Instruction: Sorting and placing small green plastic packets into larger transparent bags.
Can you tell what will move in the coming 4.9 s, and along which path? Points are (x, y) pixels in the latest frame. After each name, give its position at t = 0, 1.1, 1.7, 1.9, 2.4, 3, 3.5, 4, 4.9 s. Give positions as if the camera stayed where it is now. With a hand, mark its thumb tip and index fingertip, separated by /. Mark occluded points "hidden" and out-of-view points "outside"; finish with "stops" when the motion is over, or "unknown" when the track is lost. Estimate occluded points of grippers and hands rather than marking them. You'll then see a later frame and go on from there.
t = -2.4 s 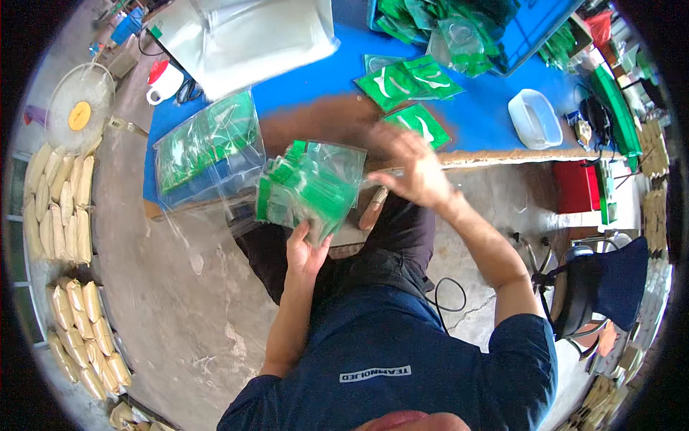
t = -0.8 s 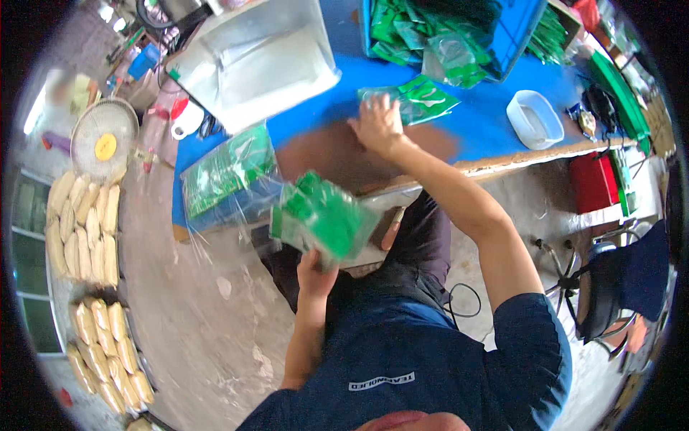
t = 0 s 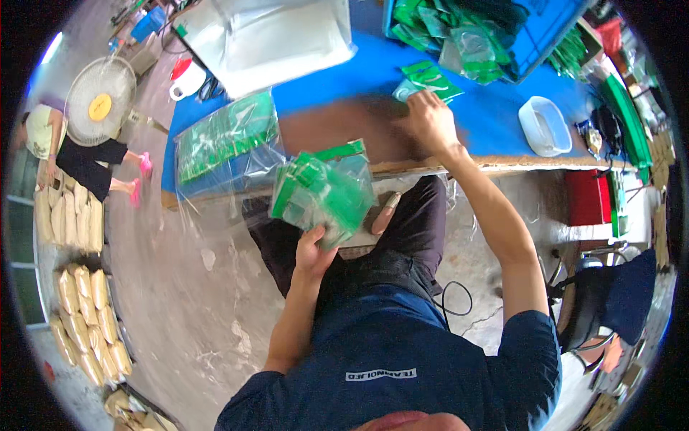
stack of green packets: (321, 194) (370, 124) (357, 113) (349, 121) (347, 120) (327, 117) (328, 133) (321, 182) (364, 224)
left hand: (316, 227)/(325, 207) (376, 175)/(357, 120) (372, 148)/(324, 89) (363, 159)/(316, 99) (359, 154)/(355, 131) (337, 143)/(338, 133) (314, 157)/(317, 132) (298, 183)/(297, 149) (232, 227)/(225, 201)
right hand: (406, 109)/(409, 102) (411, 148)/(406, 79) (362, 155)/(381, 89) (356, 157)/(372, 97) (358, 160)/(370, 111) (344, 156)/(361, 121) (345, 178)/(368, 148) (364, 184)/(323, 182) (385, 234)/(369, 205)

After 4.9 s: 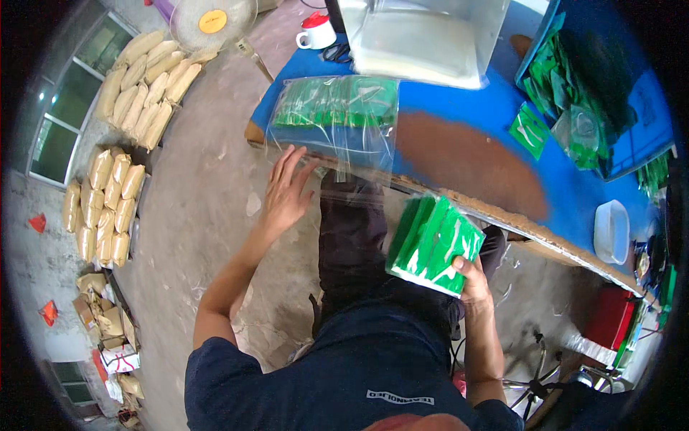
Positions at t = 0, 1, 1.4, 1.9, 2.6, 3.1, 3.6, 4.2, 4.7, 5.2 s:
stack of green packets: (435, 245) (420, 237) (429, 234) (440, 160) (398, 123) (397, 115) (412, 106) (406, 109) (435, 129) hidden
large clear bag of green packets: (336, 116) (328, 118) (374, 119) (370, 121) (379, 137) (388, 139) (389, 130) (383, 131) (422, 160) (430, 165)
left hand: (306, 188)/(314, 160) (285, 161)/(290, 152) (354, 164)/(360, 150) (404, 148)/(404, 138) (345, 83)/(339, 75) (354, 99)/(355, 89) (338, 77)/(361, 78) (347, 98)/(359, 85) (386, 140)/(385, 101) (398, 161)/(405, 112)
right hand: (452, 263)/(444, 230) (433, 253)/(428, 212) (440, 254)/(451, 202) (451, 161)/(452, 151) (397, 116)/(397, 116) (404, 109)/(413, 110) (417, 112)/(449, 125) (402, 127)/(427, 129) (429, 169)/(444, 158) (455, 187)/(463, 178)

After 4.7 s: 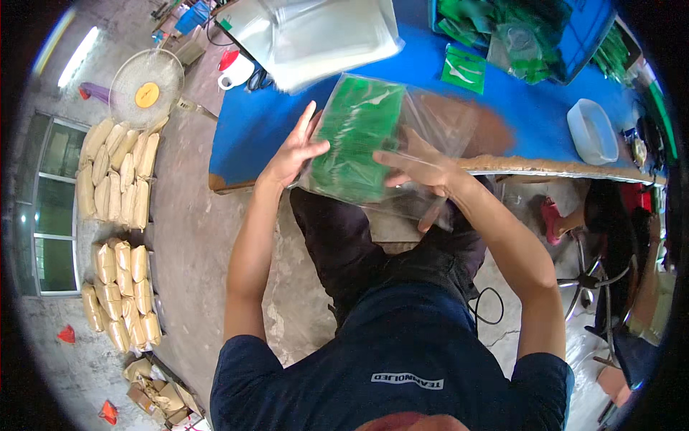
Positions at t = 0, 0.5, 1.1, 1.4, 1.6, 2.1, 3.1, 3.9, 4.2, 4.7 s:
large clear bag of green packets: (371, 140) (381, 141) (383, 131) (358, 128) (395, 138) (366, 131) (348, 124) (294, 132) stops
heap of loose green packets: (504, 34) (504, 34) (504, 34) (503, 32) (502, 30) (500, 27) (509, 44) (473, 53) (467, 60) (489, 49)
left hand: (326, 138)/(315, 102) (346, 152)/(337, 104) (370, 134)/(369, 96) (215, 105)/(215, 98) (359, 119)/(350, 86) (364, 141)/(364, 104) (352, 134)/(343, 103) (289, 147)/(288, 117) unknown
right hand: (374, 148)/(391, 130) (411, 153)/(416, 141) (406, 181)/(400, 150) (403, 195)/(398, 163) (395, 199)/(393, 171) (488, 39)/(513, 9) (503, 54)/(510, 31) (478, 111)/(459, 65) (492, 89)/(485, 47) (534, 56)/(517, 26)

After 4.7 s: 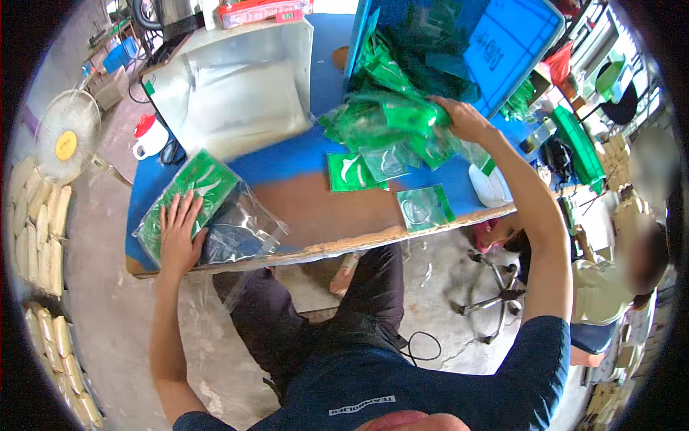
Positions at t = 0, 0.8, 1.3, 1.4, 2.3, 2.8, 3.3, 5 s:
large clear bag of green packets: (205, 215) (208, 213) (210, 210) (206, 216) (198, 218) (177, 220) stops
heap of loose green packets: (396, 121) (437, 69) (381, 117) (375, 123) (372, 134) (391, 144) stops
stack of green packets: hidden hidden hidden hidden hidden hidden (297, 249) (278, 261)
left hand: (201, 230)/(198, 198) (203, 226)/(201, 194) (204, 228)/(200, 198) (204, 229)/(200, 199) (191, 238)/(189, 206) (204, 250)/(204, 230) (302, 256)/(302, 249) (286, 278)/(282, 260)
right hand: (439, 122)/(427, 95) (460, 83)/(455, 75) (391, 116)/(387, 129) (396, 115)/(399, 141) (340, 138)/(359, 98) (370, 152)/(389, 117) (329, 226)/(336, 201) (311, 200)/(317, 175)

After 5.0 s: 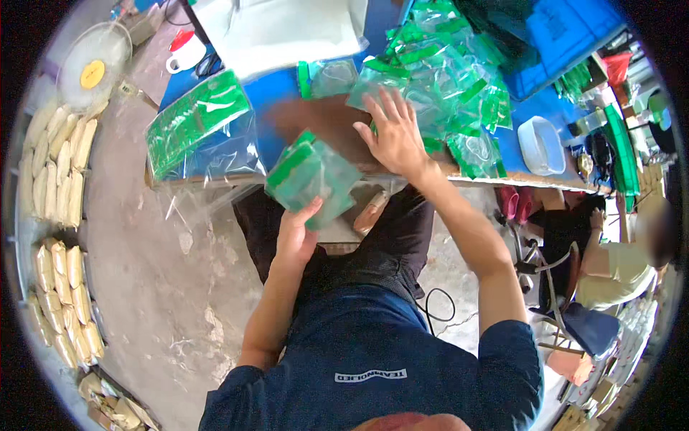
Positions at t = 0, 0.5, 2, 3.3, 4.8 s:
stack of green packets: (312, 180) (289, 182) (304, 182) (320, 173) (308, 183)
left hand: (318, 199)/(316, 181) (301, 204)/(296, 185) (307, 210)/(304, 186) (310, 199)/(320, 183) (307, 213)/(310, 189)
right hand: (361, 121)/(371, 97) (322, 108)/(326, 88) (373, 115)/(390, 108) (370, 167)/(375, 152) (370, 176)/(366, 155)

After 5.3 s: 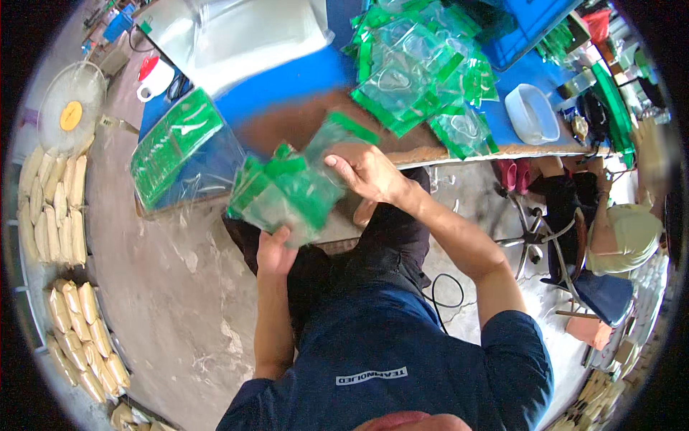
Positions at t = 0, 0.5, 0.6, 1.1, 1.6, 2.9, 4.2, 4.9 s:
stack of green packets: (284, 196) (276, 207) (271, 206) (282, 196) (299, 185) (284, 201) (299, 117) (302, 178)
left hand: (287, 230)/(283, 200) (276, 236)/(288, 217) (269, 235)/(283, 217) (277, 225)/(282, 203) (284, 223)/(296, 198) (278, 214)/(287, 194) (318, 147)/(268, 88) (293, 199)/(301, 179)
right hand: (328, 164)/(334, 156) (305, 178)/(320, 127) (300, 169)/(317, 125) (353, 172)/(351, 140) (412, 135)/(425, 117) (328, 194)/(308, 210) (309, 151)/(320, 97) (347, 87)/(369, 50)

